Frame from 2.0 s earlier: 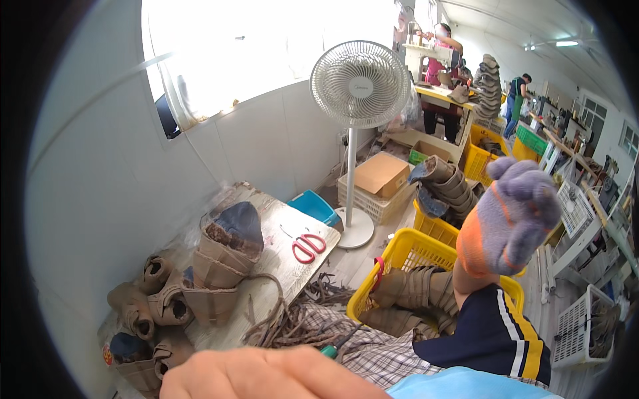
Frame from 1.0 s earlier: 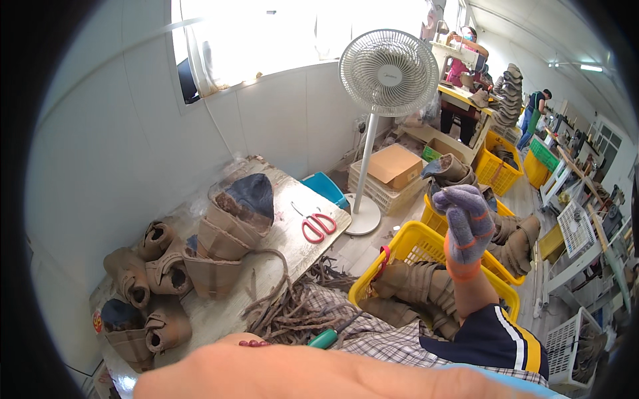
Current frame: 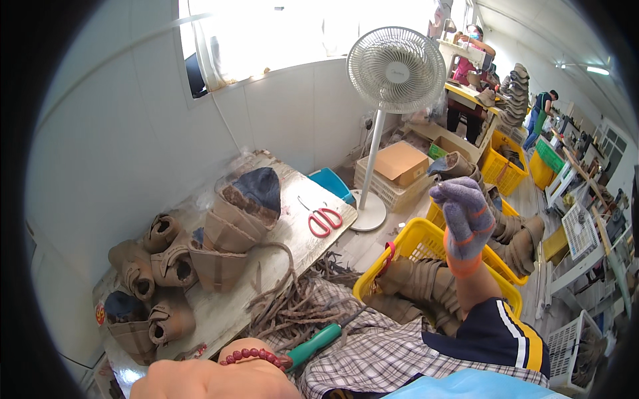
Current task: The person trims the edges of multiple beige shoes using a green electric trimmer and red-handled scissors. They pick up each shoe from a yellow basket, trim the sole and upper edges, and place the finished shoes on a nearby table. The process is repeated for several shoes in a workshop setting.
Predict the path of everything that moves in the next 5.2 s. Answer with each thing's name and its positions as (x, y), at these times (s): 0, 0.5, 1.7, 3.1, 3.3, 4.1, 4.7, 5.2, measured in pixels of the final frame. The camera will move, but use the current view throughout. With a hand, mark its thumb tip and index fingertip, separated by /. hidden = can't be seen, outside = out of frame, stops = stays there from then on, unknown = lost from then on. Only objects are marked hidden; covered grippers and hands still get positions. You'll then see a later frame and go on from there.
green electric trimmer: (313, 345) (313, 345) (313, 345) (290, 354) (297, 335) (287, 338) (283, 341) (281, 342)
right hand: (444, 204)/(444, 189) (433, 211)/(434, 199) (378, 263)/(375, 255) (296, 357)/(292, 347) (303, 350)/(299, 328) (319, 349)/(309, 335) stops

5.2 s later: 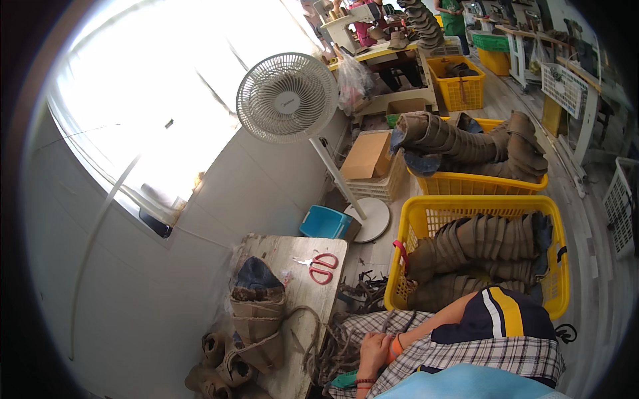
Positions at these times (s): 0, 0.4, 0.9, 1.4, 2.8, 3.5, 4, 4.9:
green electric trimmer: (344, 381) (342, 383) (340, 392) (358, 390) (341, 329) (348, 328) (345, 335) (348, 315)
bunch of brown trimmed strips: (332, 357) (332, 357) (332, 357) (332, 357) (322, 354) (343, 366) outside hidden
left hand: (390, 338)/(389, 339) (390, 339)/(390, 340) (381, 339)/(382, 343) (372, 351)/(381, 348) (353, 350)/(343, 341) (339, 371)/(331, 365) (340, 397)/outside (335, 392)/(324, 391)
right hand: (383, 370)/(372, 364) (383, 375)/(371, 370) (379, 376)/(366, 373) (379, 379)/(366, 378) (363, 342)/(353, 323) (374, 328)/(364, 312) (373, 330)/(360, 316) (373, 323)/(364, 303)

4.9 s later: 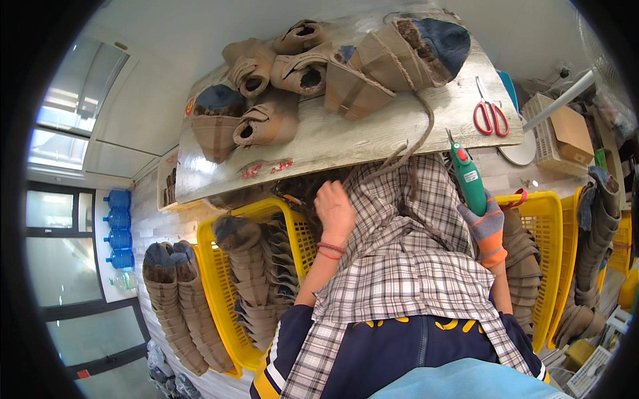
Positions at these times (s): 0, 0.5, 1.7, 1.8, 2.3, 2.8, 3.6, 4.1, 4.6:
green electric trimmer: (468, 180) (480, 173) (486, 135) (466, 149) (437, 161) (429, 166) (422, 155) (419, 141) (431, 122)
beige fur-lined shoe upper: (354, 90) (354, 90) (322, 111) (310, 114) (317, 132) (331, 135) (339, 112) (347, 100) (353, 93)
left hand: (348, 194)/(342, 181) (356, 184)/(363, 183) (279, 115)/(296, 107) (257, 117)/(276, 105) (265, 134)/(277, 123) (281, 134)/(294, 123) (297, 131)/(307, 109) (351, 148)/(347, 125) (363, 159)/(366, 139)
right hand: (460, 208)/(475, 187) (471, 200)/(482, 185) (480, 163)/(489, 145) (463, 175)/(477, 150) (440, 187)/(453, 156) (431, 192)/(446, 161) (423, 187)/(437, 155) (417, 177)/(431, 144) (430, 152)/(437, 140)

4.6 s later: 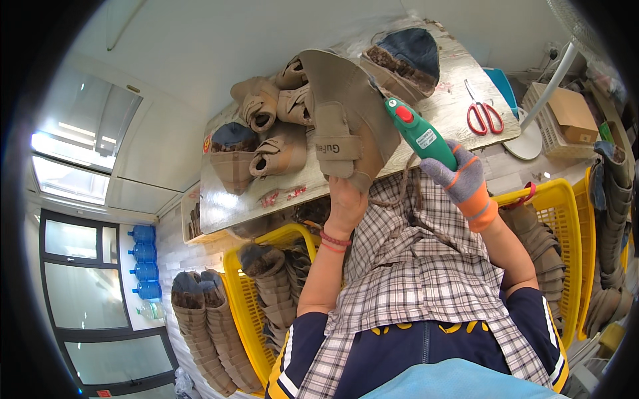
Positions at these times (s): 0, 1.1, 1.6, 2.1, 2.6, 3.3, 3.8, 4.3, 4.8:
green electric trimmer: (420, 136) (458, 186) (466, 184) (470, 179) (476, 167) (428, 173) (427, 182) (420, 177) (411, 167)
beige fur-lined shoe upper: (347, 120) (286, 135) (266, 68) (275, 79) stops
beige fur-lined shoe upper: (384, 82) (384, 82) (384, 82) (363, 101) (329, 94) (304, 169) (330, 171) (325, 158) (319, 148)
left hand: (366, 179)/(365, 160) (258, 167)/(260, 148) (279, 83)/(270, 70) (370, 108)/(366, 108) (342, 114)/(336, 105) (266, 170)/(278, 159) (289, 167)/(303, 157) (294, 172)/(298, 153) (324, 183)/(315, 157)
right hand: (421, 164)/(430, 151) (456, 211)/(464, 191) (463, 211)/(471, 195) (468, 206)/(473, 192) (475, 193)/(479, 180) (436, 195)/(447, 157) (434, 205)/(442, 166) (425, 206)/(433, 168) (415, 200)/(422, 165)

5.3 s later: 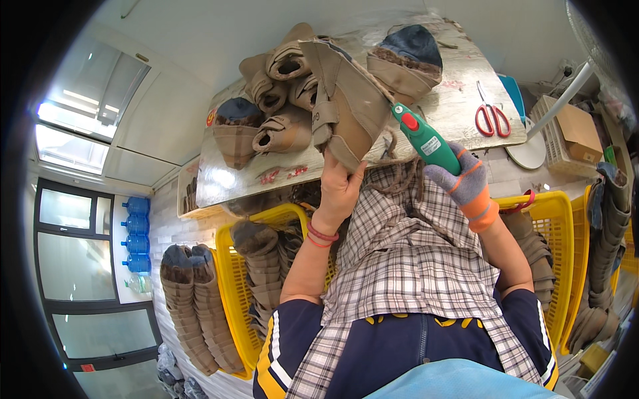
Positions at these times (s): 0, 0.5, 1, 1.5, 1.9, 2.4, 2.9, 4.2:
green electric trimmer: (425, 141) (436, 128) (472, 142) (477, 169) (480, 167) (482, 162) (491, 156) (417, 150)
beige fur-lined shoe upper: (347, 105) (363, 112) (335, 122) (270, 39) (268, 52) (276, 51) stops
beige fur-lined shoe upper: (399, 79) (399, 79) (399, 79) (399, 79) (399, 79) (399, 79) (392, 74) (290, 144)
beige fur-lined shoe upper: (409, 52) (409, 52) (409, 52) (409, 52) (409, 52) (409, 52) (415, 51) (391, 97)
left hand: (363, 164)/(362, 148) (363, 182)/(369, 171) (312, 161)/(315, 150) (270, 51)/(270, 38) (262, 66)/(254, 55) (368, 98)/(368, 104) (382, 81)/(373, 76) (244, 158)/(253, 146)
right hand: (426, 172)/(436, 145) (437, 151)/(442, 144) (474, 159)/(474, 165) (477, 187)/(478, 185) (479, 188)/(481, 184) (482, 180)/(483, 186) (491, 173)/(490, 178) (426, 174)/(438, 135)

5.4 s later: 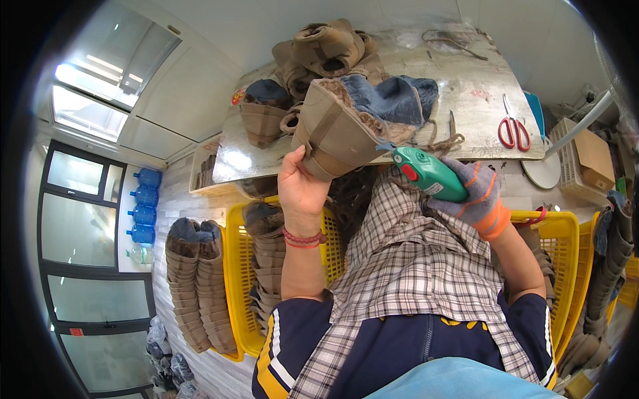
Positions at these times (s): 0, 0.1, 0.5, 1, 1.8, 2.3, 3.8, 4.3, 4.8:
green electric trimmer: (429, 175) (429, 176) (442, 162) (463, 149) (516, 134) (535, 166) (516, 173) (525, 179) (520, 181)
beige fur-lined shoe upper: (349, 125) (346, 121) (368, 111) (384, 97) (435, 118) (402, 35) (414, 55) stops
beige fur-lined shoe upper: (421, 98) (421, 98) (421, 98) (421, 98) (421, 98) (421, 98) (451, 127) (434, 128) (436, 125)
left hand: (298, 149)/(308, 124) (303, 154)/(308, 125) (355, 168)/(347, 135) (389, 169)/(394, 156) (410, 171)/(421, 153) (408, 50)/(409, 50) (408, 146)/(410, 140) (404, 168)/(403, 158) (422, 159)/(419, 149)
right hand: (434, 202)/(446, 160) (432, 206)/(444, 165) (440, 197)/(451, 161) (459, 179)/(468, 158) (518, 148)/(511, 156) (535, 180)/(527, 193) (515, 188)/(510, 194) (522, 193)/(516, 206) (517, 198)/(513, 205)

